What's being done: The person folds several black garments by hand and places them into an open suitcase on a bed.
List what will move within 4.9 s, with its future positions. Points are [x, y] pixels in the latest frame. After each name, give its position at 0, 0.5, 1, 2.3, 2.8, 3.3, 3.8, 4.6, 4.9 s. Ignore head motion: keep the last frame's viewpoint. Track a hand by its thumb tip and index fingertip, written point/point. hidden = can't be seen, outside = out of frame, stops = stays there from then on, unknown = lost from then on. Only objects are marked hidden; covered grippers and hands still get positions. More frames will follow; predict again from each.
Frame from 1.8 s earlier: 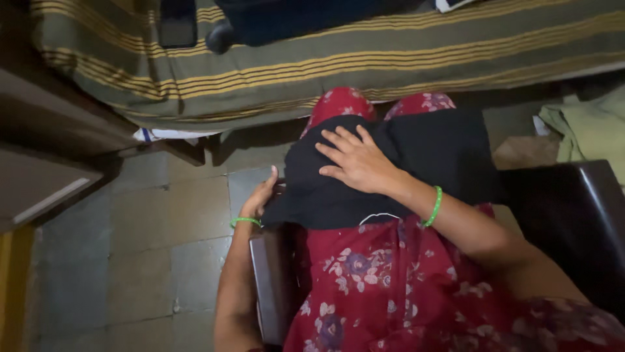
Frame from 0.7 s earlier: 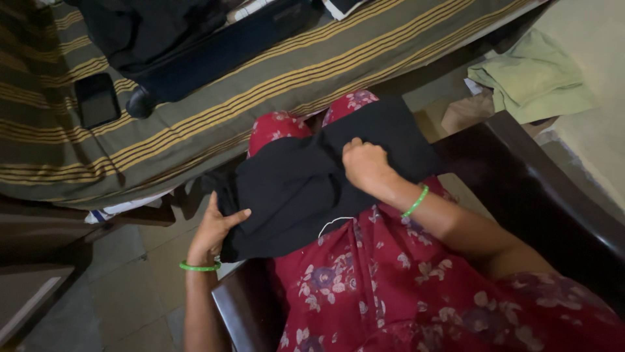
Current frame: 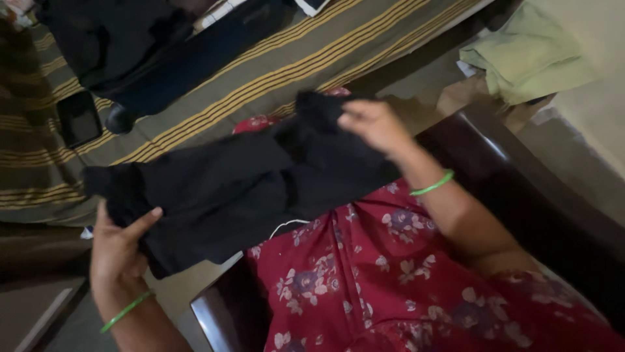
black T-shirt with white print: [256, 186] [264, 188] [289, 177] [279, 179] [288, 171] [273, 183] [316, 170] [311, 170] [305, 171]
left hand: [158, 213]/[132, 185] [178, 208]/[160, 178] [224, 183]/[195, 146] [174, 215]/[152, 187] [172, 214]/[147, 196] [168, 196]/[144, 173] [275, 159]/[257, 126] [335, 187]/[320, 140] [331, 195]/[331, 179]
right hand: [344, 122]/[340, 114] [340, 121]/[334, 114] [326, 160]/[316, 144] [301, 188]/[292, 172] [261, 170]/[262, 147] [292, 142]/[298, 132] [308, 177]/[315, 164] [340, 141]/[329, 138] [322, 150]/[322, 144]

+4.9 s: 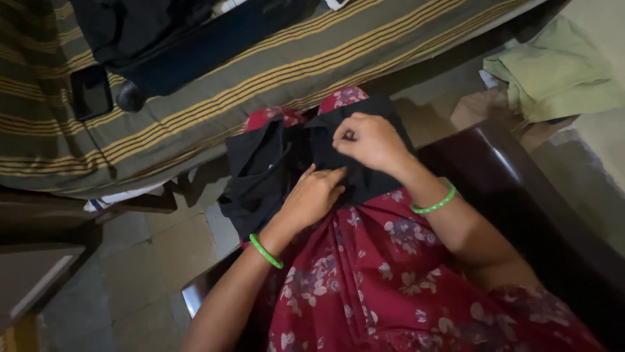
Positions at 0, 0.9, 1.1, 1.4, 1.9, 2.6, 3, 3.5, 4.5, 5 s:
black T-shirt with white print: [317, 164] [312, 167] [312, 168] [312, 166] [311, 171] [324, 170] [327, 162] [341, 115] [317, 169] [313, 139]
left hand: [342, 190]/[343, 174] [359, 174]/[366, 152] [331, 179]/[346, 159] [336, 182]/[350, 174] [238, 124]/[224, 90] [224, 150]/[209, 145] [249, 150]/[251, 146] [325, 206]/[321, 190] [245, 108]/[246, 105] [199, 121]/[194, 114]
right hand: [337, 144]/[337, 138] [328, 122]/[330, 114] [329, 121]/[331, 113] [327, 127]/[328, 119] [335, 118]/[338, 114] [379, 117]/[389, 104] [388, 107]/[392, 97] [275, 29]/[265, 15] [394, 168]/[387, 160] [385, 133]/[372, 113]

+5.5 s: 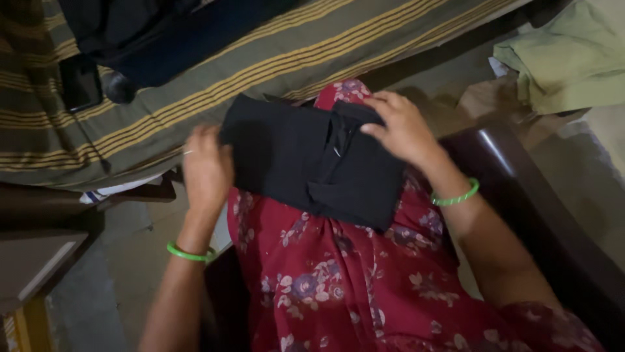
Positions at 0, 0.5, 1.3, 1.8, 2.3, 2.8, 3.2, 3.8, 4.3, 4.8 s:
black T-shirt with white print: [312, 161] [306, 154] [306, 157] [305, 157] [306, 154] [306, 151] [340, 148] [340, 150] [340, 148] [307, 157]
left hand: [231, 154]/[219, 132] [310, 206]/[298, 161] [331, 146]/[327, 149] [334, 171]/[326, 158] [325, 134]/[326, 128] [329, 170]/[309, 142] [367, 172]/[359, 138] [322, 161]/[301, 146] [370, 177]/[370, 162] [320, 131]/[347, 125]
right hand: [363, 136]/[364, 106] [361, 159]/[364, 143] [378, 127]/[377, 111] [376, 130]/[368, 116] [366, 171]/[368, 131] [381, 161]/[379, 144] [451, 159]/[434, 133] [459, 159]/[433, 126] [460, 160]/[438, 130] [395, 173]/[405, 152]

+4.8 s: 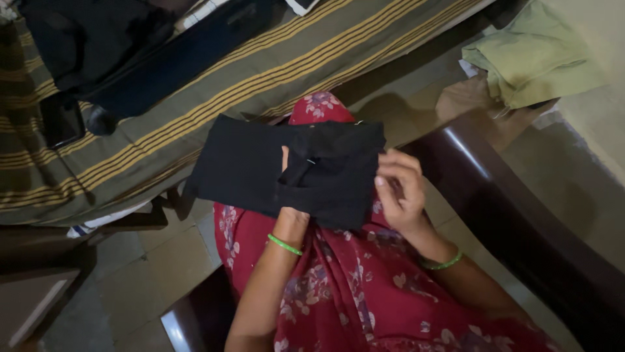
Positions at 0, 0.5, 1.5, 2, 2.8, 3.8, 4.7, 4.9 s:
black T-shirt with white print: [288, 171] [287, 170] [326, 165] [324, 167] [322, 170] [309, 166] [273, 172] [276, 170]
left hand: [300, 146]/[326, 138] [290, 146]/[328, 138] [413, 167]/[422, 153] [392, 163]/[391, 149] [300, 179]/[294, 161] [274, 165]/[278, 143] [270, 191]/[276, 143] [272, 194]/[281, 147]
right hand: [372, 180]/[379, 160] [367, 118]/[370, 106] [423, 164]/[402, 140] [417, 163]/[394, 143] [412, 164]/[393, 145] [387, 156]/[373, 144] [297, 180]/[285, 172] [297, 181]/[291, 174]

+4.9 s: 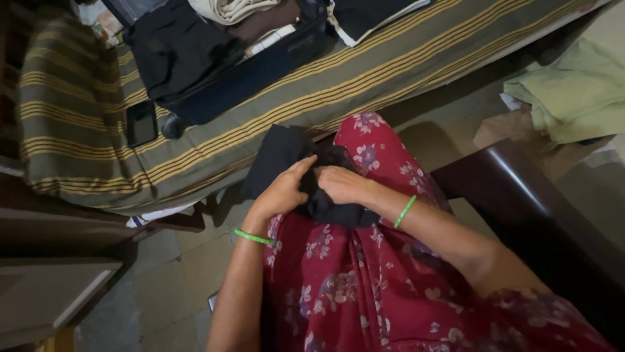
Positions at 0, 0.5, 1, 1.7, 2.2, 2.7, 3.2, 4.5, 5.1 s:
black T-shirt with white print: [308, 178] [300, 175] [307, 173] [349, 128] [334, 178] [331, 181] [322, 183] [317, 187] [328, 187]
left hand: [303, 198]/[315, 156] [319, 202]/[330, 157] [257, 178]/[244, 171] [283, 143]/[286, 124] [277, 192]/[275, 185] [277, 187]/[279, 180] [267, 193]/[272, 184] [368, 211]/[357, 216] [279, 171]/[268, 173]
right hand: [325, 191]/[320, 184] [326, 193]/[322, 189] [325, 173]/[323, 169] [319, 178]/[314, 174] [327, 189]/[324, 185] [330, 190]/[326, 186] [321, 184]/[319, 179] [320, 193]/[317, 188] [336, 190]/[334, 184]

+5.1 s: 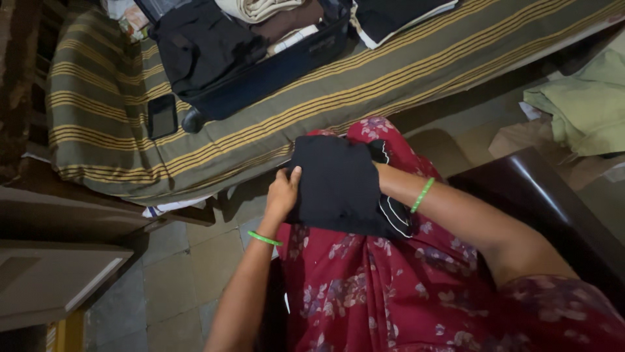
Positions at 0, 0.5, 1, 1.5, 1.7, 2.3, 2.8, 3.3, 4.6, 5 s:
black T-shirt with white print: [344, 186] [342, 181] [339, 181] [338, 183] [338, 180] [340, 190] [328, 185] [338, 179] [327, 136] [350, 170]
left hand: [297, 167]/[286, 168] [379, 188]/[361, 151] [368, 166]/[364, 155] [376, 164]/[374, 160] [366, 144]/[362, 131] [293, 140]/[296, 146] [295, 150]/[284, 138] [296, 195]/[309, 168] [270, 135]/[271, 127] [295, 222]/[309, 216]
right hand: [351, 190]/[350, 184] [351, 188]/[349, 183] [356, 180]/[356, 175] [360, 177]/[355, 174] [355, 176]/[348, 172] [350, 176]/[337, 172] [374, 188]/[360, 174] [405, 172]/[390, 155] [400, 110]/[397, 101] [440, 168]/[431, 164]

